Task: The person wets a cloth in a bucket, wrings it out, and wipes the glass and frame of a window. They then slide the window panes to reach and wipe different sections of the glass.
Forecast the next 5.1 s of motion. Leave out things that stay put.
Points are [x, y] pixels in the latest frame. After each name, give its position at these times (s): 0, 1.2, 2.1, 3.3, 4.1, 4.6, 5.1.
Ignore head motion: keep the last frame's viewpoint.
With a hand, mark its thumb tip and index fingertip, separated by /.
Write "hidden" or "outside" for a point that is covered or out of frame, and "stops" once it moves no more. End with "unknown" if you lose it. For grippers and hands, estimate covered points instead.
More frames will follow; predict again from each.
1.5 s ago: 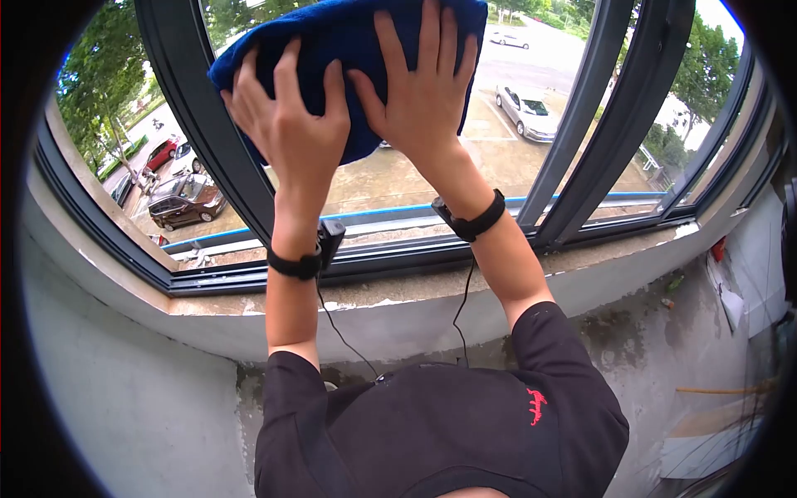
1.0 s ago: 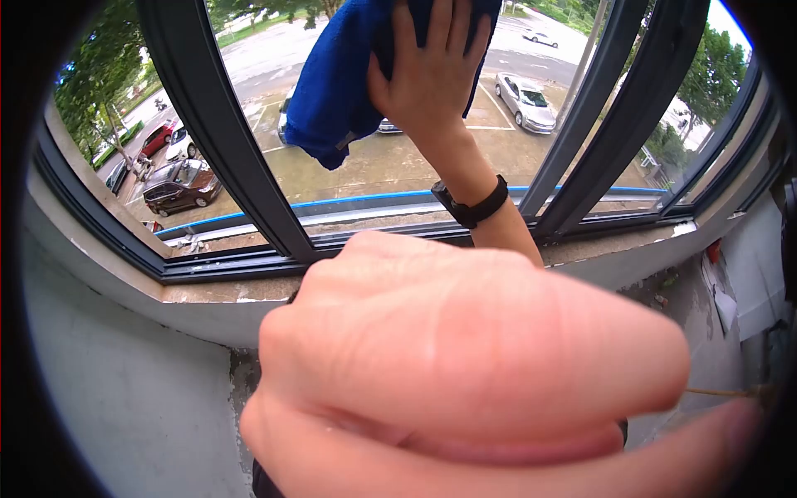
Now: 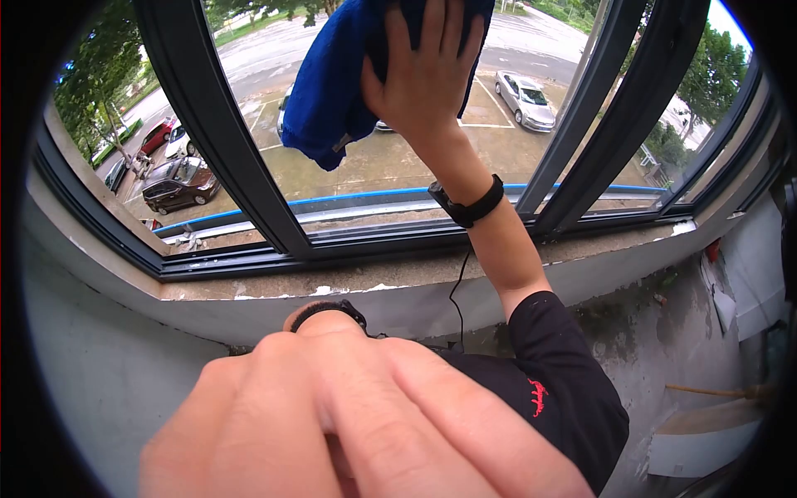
blue cloth: [371, 68] [367, 73] [355, 74] [354, 166] [351, 174] [341, 141] [362, 179]
left hand: outside [506, 391]/[689, 385] [335, 76]/[307, 40] [358, 176]/[324, 148] [357, 184]/[317, 157] [350, 146]/[315, 116] [364, 186]/[333, 161]
right hand: [370, 60]/[395, 11] [368, 69]/[388, 21] [372, 88]/[392, 39] [370, 180]/[373, 148] [372, 178]/[374, 152] [367, 148]/[376, 113] [380, 185]/[388, 157]

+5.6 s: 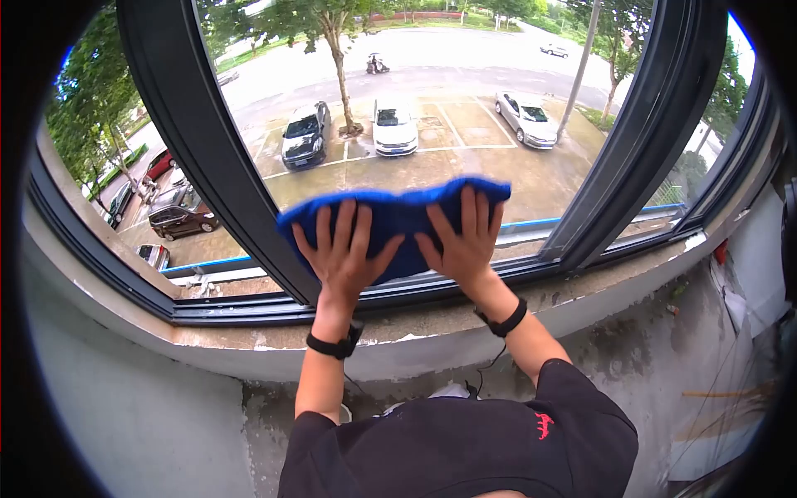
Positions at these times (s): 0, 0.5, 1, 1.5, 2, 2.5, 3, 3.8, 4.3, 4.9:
blue cloth: [396, 228] [392, 225] [387, 169] [389, 247] [378, 139] [390, 210] [441, 211] [547, 224] [590, 132] [588, 110]
left hand: [395, 235]/[364, 207] [362, 227]/[353, 218] [363, 185]/[339, 160] [384, 251]/[362, 238] [367, 152]/[332, 123] [381, 222]/[346, 204] [430, 223]/[400, 202] [550, 233]/[540, 233] [601, 143]/[599, 114] [595, 100]/[595, 54]
right hand: [417, 234]/[425, 204] [408, 230]/[429, 194] [403, 181]/[421, 135] [404, 253]/[413, 227] [395, 152]/[422, 98] [400, 219]/[417, 186] [448, 222]/[468, 189] [555, 232]/[576, 209] [608, 148]/[630, 119] [602, 102]/[637, 72]

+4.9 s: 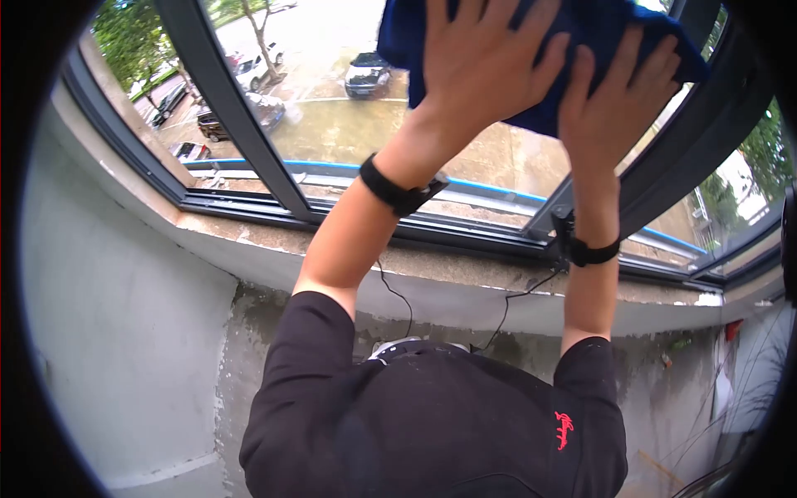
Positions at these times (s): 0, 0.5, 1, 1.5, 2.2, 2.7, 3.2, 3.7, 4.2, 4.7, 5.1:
blue cloth: [548, 50] [443, 160] [418, 175] [434, 107] [415, 153] [415, 100] [402, 185] [396, 179] [384, 112] [371, 194] [305, 77]
left hand: [557, 38]/outside [441, 167]/[422, 151] [416, 176]/[395, 157] [423, 29]/outside [399, 170]/[368, 138] [406, 100]/[373, 77] [393, 197]/[368, 171] [392, 194]/[379, 173] [360, 128]/[345, 104] [362, 198]/[352, 186] [306, 99]/[286, 70]
right hand: [575, 47]/[629, 19] [453, 173]/[480, 148] [431, 195]/[451, 167] [476, 49]/[512, 3] [418, 167]/[429, 135] [413, 120]/[433, 83] [415, 201]/[419, 173] [410, 202]/[418, 173] [401, 146]/[419, 102] [389, 213]/[393, 188] [321, 73]/[327, 41]

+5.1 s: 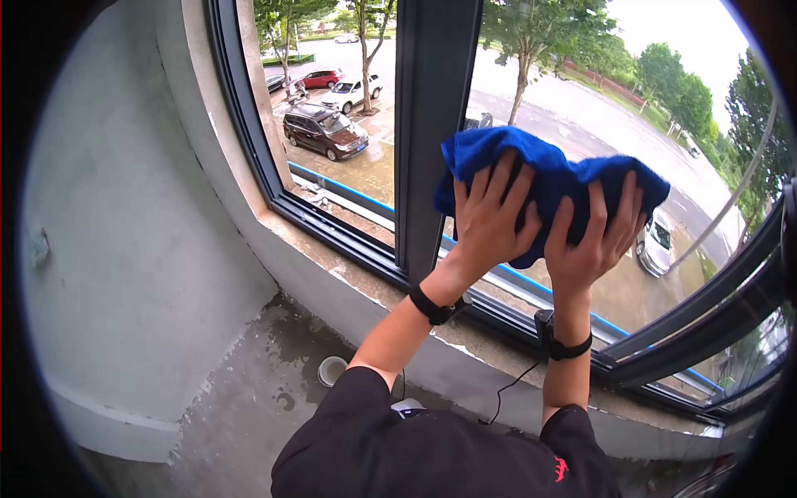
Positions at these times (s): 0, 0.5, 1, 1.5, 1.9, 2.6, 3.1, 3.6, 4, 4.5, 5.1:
blue cloth: [548, 193] [497, 275] [520, 232] [531, 225] [510, 260] [553, 189] [502, 283] [547, 200] [499, 279] [559, 174] [506, 272]
left hand: [529, 207]/[525, 170] [489, 289]/[489, 271] [507, 238]/[510, 224] [516, 230]/[516, 205] [499, 259]/[495, 239] [538, 195]/[535, 159] [491, 288]/[493, 272] [530, 199]/[529, 164] [493, 277]/[494, 261] [547, 167]/[550, 131] [491, 271]/[490, 251]
right hand: [569, 202]/[592, 182] [505, 290]/[518, 275] [524, 248]/[552, 230] [533, 244]/[565, 217] [512, 274]/[536, 259] [559, 203]/[604, 177] [504, 300]/[528, 283] [556, 208]/[591, 183] [506, 288]/[529, 273] [559, 187]/[599, 156] [515, 290]/[537, 271]

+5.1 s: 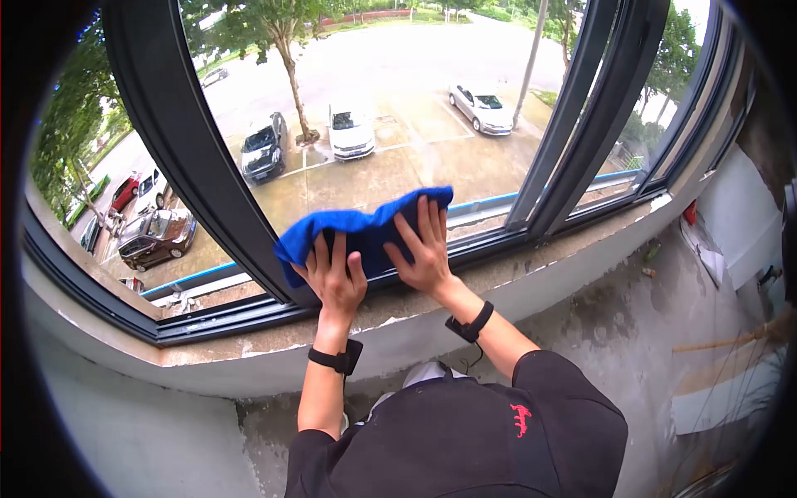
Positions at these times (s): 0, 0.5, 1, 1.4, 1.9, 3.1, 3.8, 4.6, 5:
blue cloth: [367, 237] [351, 177] [363, 239] [351, 155] [374, 257] [364, 239] [351, 197] [357, 158] [332, 89]
left hand: [353, 247]/[339, 231] [341, 178]/[309, 155] [362, 249]/[328, 231] [339, 162]/[312, 130] [369, 262]/[352, 256] [361, 244]/[341, 227] [334, 125]/[295, 85] [351, 167]/[318, 136] [326, 83]/[292, 40]
right hand: [387, 244]/[392, 213] [370, 183]/[381, 139] [375, 249]/[383, 217] [365, 170]/[391, 116] [380, 264]/[393, 235] [379, 239]/[383, 208] [370, 122]/[380, 70] [370, 142]/[372, 97] [351, 69]/[366, 9]

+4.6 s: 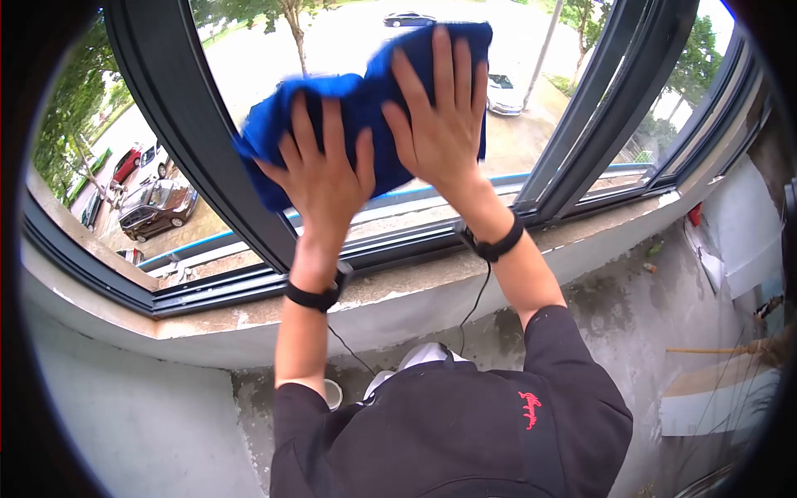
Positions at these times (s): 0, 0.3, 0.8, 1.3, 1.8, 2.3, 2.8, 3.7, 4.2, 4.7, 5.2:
blue cloth: [370, 122] [349, 43] [365, 217] [356, 109] [355, 144] [363, 206] [358, 66] [362, 109] [355, 135] [375, 230] [432, 207]
left hand: [362, 131]/[329, 97] [341, 38]/outside [363, 233]/[345, 220] [355, 122]/[327, 82] [354, 154]/[323, 127] [364, 222]/[336, 212] [343, 74]/[303, 25] [357, 117]/[323, 68] [350, 137]/[315, 100] [374, 238]/[357, 231] [430, 213]/[405, 195]
right hand: [386, 105]/[391, 57] [372, 23]/outside [377, 226]/[379, 198] [370, 104]/[380, 47] [373, 148]/[383, 100] [382, 219]/[376, 184] [386, 73]/[396, 16] [388, 107]/[402, 57] [373, 134]/[386, 83] [391, 240]/[398, 214] [448, 217]/[469, 184]

